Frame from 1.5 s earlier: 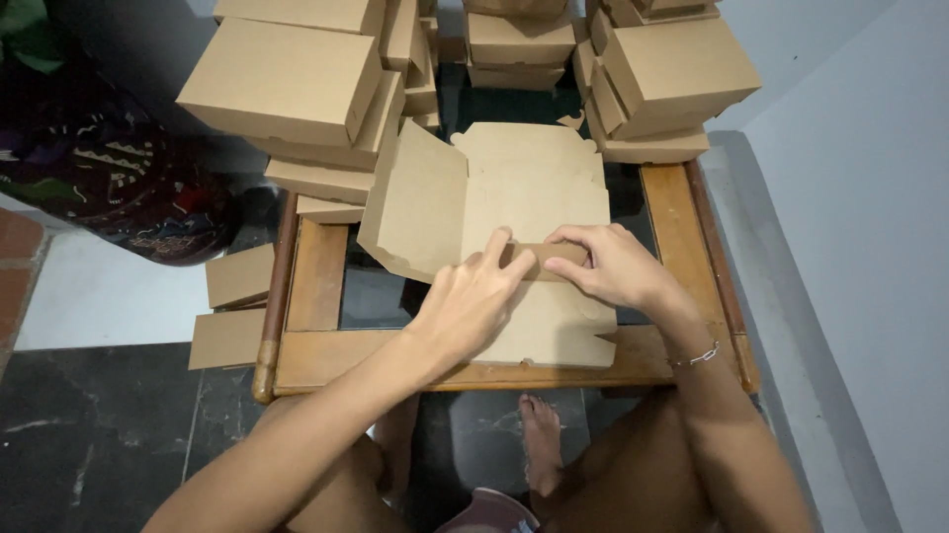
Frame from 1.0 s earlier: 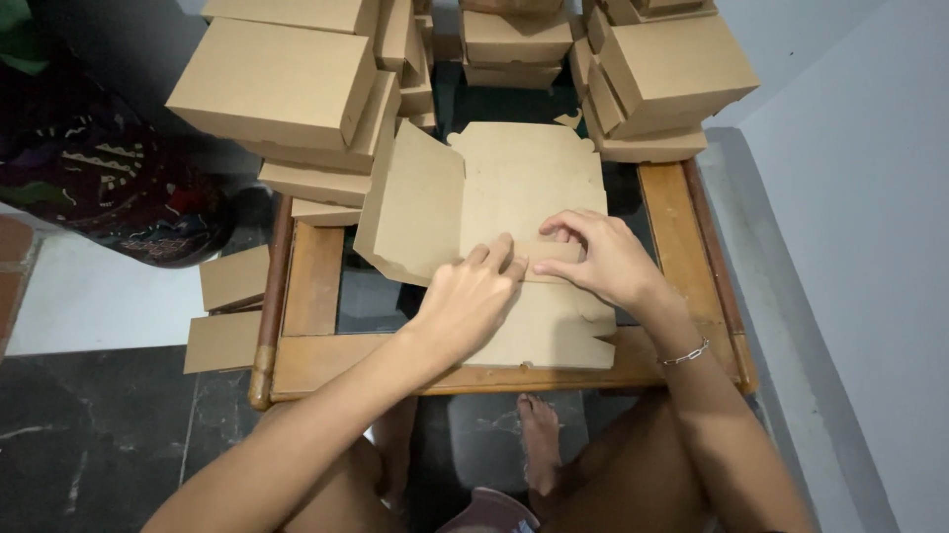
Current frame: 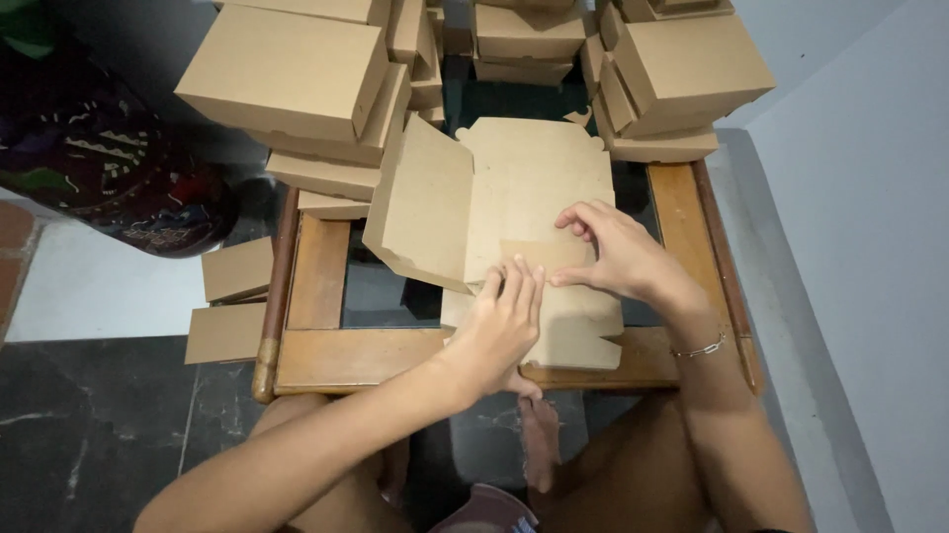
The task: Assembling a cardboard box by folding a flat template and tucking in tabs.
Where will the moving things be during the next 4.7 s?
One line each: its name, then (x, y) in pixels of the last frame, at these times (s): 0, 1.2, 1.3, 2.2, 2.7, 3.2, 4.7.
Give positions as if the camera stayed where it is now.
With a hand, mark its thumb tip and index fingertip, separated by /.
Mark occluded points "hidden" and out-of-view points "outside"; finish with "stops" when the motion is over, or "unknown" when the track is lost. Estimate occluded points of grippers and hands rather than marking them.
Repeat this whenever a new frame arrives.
left hand: (525, 391)/(536, 269) (539, 338)/(547, 291) (539, 341)/(547, 294) (555, 340)/(560, 307) (527, 352)/(543, 297) (517, 386)/(566, 300) (548, 371)/(581, 301)
right hand: (553, 287)/(561, 228) (549, 278)/(567, 231) (544, 278)/(565, 233) (513, 278)/(527, 227) (533, 282)/(535, 212) (567, 281)/(577, 209) (528, 285)/(533, 210)

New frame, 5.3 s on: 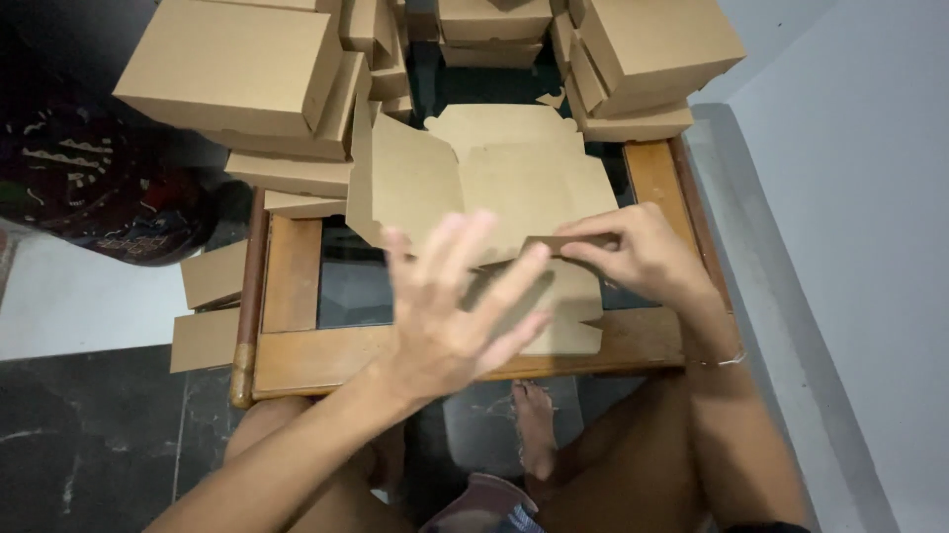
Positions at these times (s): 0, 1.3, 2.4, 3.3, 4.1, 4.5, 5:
brown die-cut cardboard box template: (477, 190) (472, 195) (442, 206) stops
left hand: (550, 305)/(539, 245) (516, 271)/(501, 203) (513, 293)/(509, 281) (520, 286)/(519, 276) (526, 298)/(514, 296) (522, 285)/(520, 280) (536, 315)/(530, 266)
right hand: (570, 256)/(556, 241) (519, 286)/(475, 257) (536, 304)/(533, 255) (543, 309)/(543, 267) (549, 285)/(555, 278) (548, 265)/(556, 274) (547, 265)/(576, 245)

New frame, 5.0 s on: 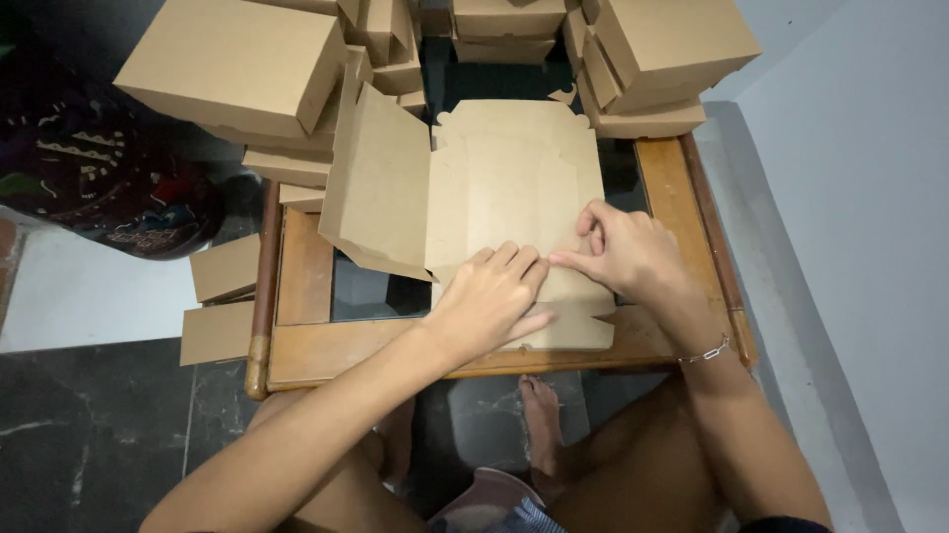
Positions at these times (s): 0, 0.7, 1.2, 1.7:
left hand: (547, 312)/(542, 263) (521, 377)/(545, 259) (529, 377)/(547, 262) (542, 381)/(545, 255)
right hand: (558, 262)/(587, 243) (583, 268)/(610, 215) (571, 271)/(605, 186) (551, 259)/(592, 169)

